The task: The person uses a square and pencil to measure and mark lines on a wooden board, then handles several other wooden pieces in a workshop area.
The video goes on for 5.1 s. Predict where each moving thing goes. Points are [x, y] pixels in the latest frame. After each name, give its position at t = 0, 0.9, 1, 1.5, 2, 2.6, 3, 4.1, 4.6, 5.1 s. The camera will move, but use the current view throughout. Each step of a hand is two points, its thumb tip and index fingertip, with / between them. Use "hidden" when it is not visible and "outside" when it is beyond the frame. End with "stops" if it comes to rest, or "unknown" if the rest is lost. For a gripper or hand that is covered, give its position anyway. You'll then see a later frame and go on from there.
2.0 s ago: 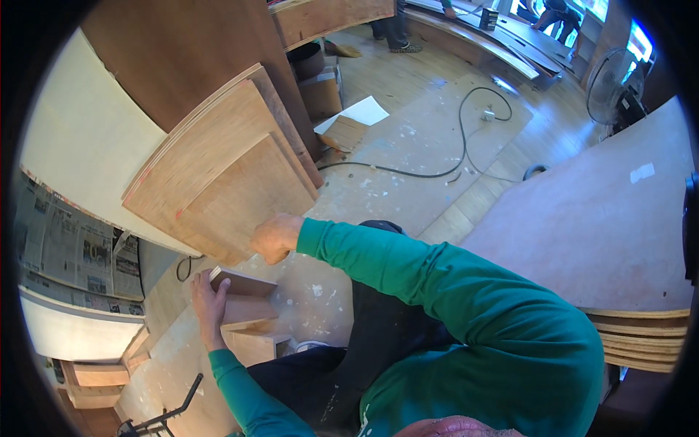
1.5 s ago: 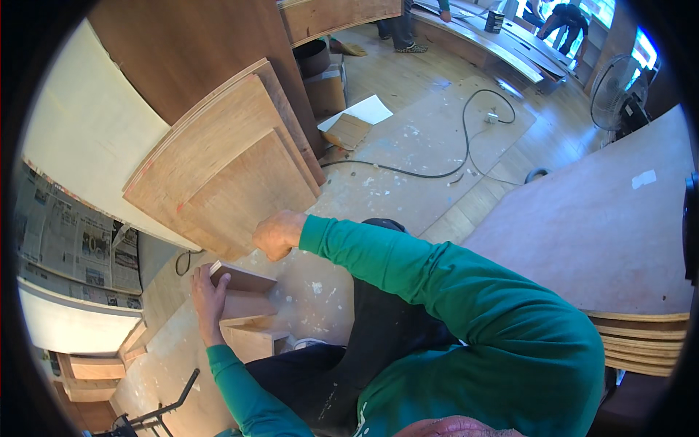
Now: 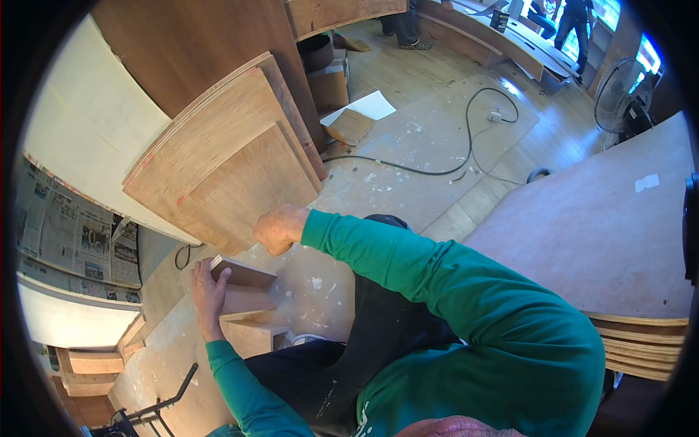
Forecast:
left hand: [226, 272]/[213, 261] [227, 272]/[213, 261] [227, 272]/[213, 261] [229, 272]/[215, 261] [229, 272]/[214, 261] [230, 271]/[215, 260] [231, 270]/[216, 261] [232, 271]/[217, 260] [228, 261]/[204, 248] [228, 264]/[214, 254]

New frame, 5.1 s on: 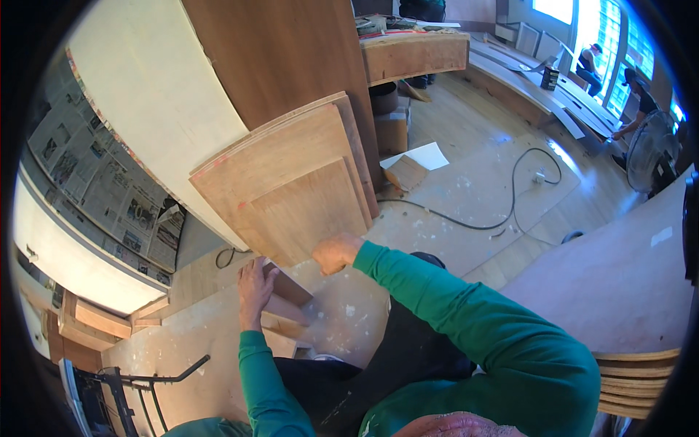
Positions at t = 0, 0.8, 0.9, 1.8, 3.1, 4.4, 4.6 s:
short brown wooden board: [288, 286] [288, 286] [289, 285] [291, 285] [279, 287] [212, 247] [205, 242]
left hand: [275, 270]/[264, 259] [274, 275]/[262, 259] [275, 275]/[262, 259] [276, 276]/[263, 259] [275, 274]/[261, 256] [204, 240]/[192, 228] [200, 244]/[187, 236]
right hand: [325, 273]/[330, 264] [323, 271]/[321, 269] [322, 272]/[320, 270] [322, 272]/[324, 268] [325, 274]/[322, 260] [326, 301]/[325, 294] [329, 310]/[328, 306]

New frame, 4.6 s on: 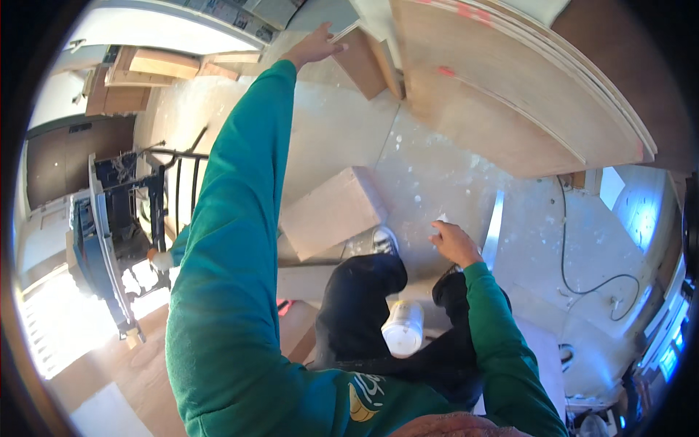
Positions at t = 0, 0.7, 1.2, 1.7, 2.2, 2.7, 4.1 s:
short brown wooden board: [359, 61] [342, 58] stops
left hand: [348, 47]/[330, 22] [333, 392]/[333, 387] [237, 262]/[244, 252] [344, 301]/[354, 300] [277, 218]/[289, 215] [222, 199]/[232, 199] [220, 38]/[235, 34]
right hand: [434, 237]/[436, 227] [512, 332]/[514, 325] [497, 161]/[495, 164] [475, 101]/[476, 111] [252, 31]/[267, 33] [161, 50]/[167, 46] [163, 53]/[163, 50]

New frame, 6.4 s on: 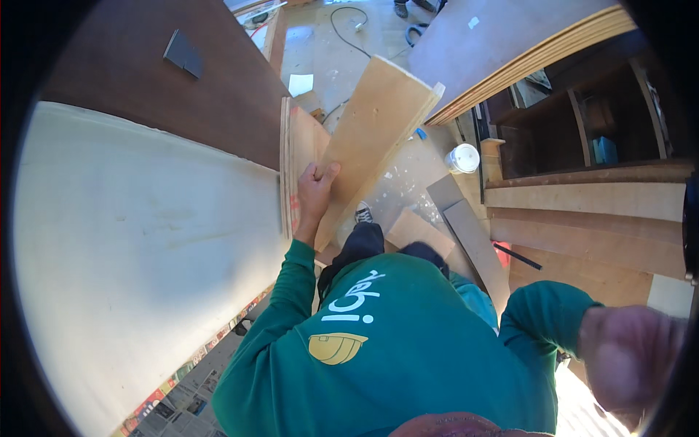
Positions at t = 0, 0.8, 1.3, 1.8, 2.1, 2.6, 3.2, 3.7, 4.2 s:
long light plywood board: [371, 137] [327, 155] [395, 204] [380, 251] [387, 250] [408, 228] [482, 174] [506, 113] [496, 84]
yellow pencil: hidden hidden hidden [368, 151] [382, 167] [460, 179] hidden hidden hidden
left hand: [340, 164]/[332, 171] [332, 154]/[317, 175] [390, 150]/[376, 172] [381, 187]/[358, 201] [394, 201]/[373, 212] [431, 208]/[405, 202] [434, 171]/[427, 143] [356, 128]/[341, 116] [375, 108]/[357, 105]

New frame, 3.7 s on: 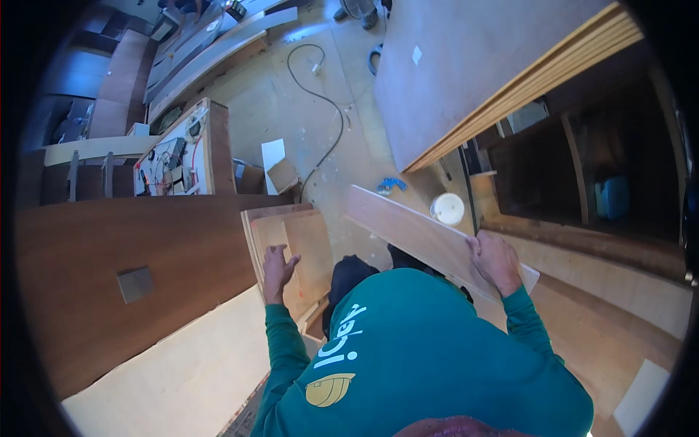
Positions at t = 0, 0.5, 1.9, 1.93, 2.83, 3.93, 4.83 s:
long light plywood board: [434, 243] [428, 195] [378, 134] [376, 133] [374, 101] [295, 74] [254, 32]
left hand: [299, 258]/[286, 245] [314, 227]/[301, 221] [304, 178]/[303, 184] [301, 177]/[299, 183] outside outside [413, 3]/[419, 3]
right hand: [472, 239]/[481, 247] [476, 199]/[484, 210] [420, 130]/[434, 145] [418, 126]/[432, 141] [393, 97]/[399, 109] [280, 71]/[267, 82] [242, 20]/[229, 25]

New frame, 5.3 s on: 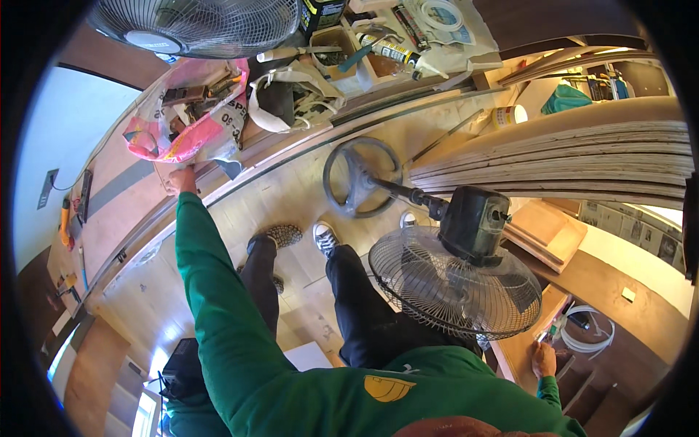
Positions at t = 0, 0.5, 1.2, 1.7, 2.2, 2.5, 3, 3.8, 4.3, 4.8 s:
long light plywood board: [520, 355] [520, 359] [518, 365] [509, 365] [521, 322] [529, 300] [553, 284] [597, 243] [607, 212] [621, 204]
metal try square: [162, 178] hidden hidden [154, 179] [170, 234] outside hidden [652, 172] [636, 178] [626, 205]
left hand: [184, 168]/[171, 177] [181, 163]/[173, 169] [179, 165]/[178, 172] [167, 200]/[164, 197] [207, 233]/[194, 238] [212, 392]/[182, 403] [665, 321]/[659, 304] [646, 198]/[637, 187] [631, 192]/[627, 188] [626, 202]/[622, 201]
right hand: [539, 340]/[539, 350] [539, 339]/[537, 348] [534, 339]/[533, 349] [532, 352]/[528, 361] [541, 336]/[535, 344] [543, 308]/[538, 315] [559, 296]/[553, 302] [601, 262]/[595, 266] [609, 230]/[605, 234] [618, 218]/[614, 222]

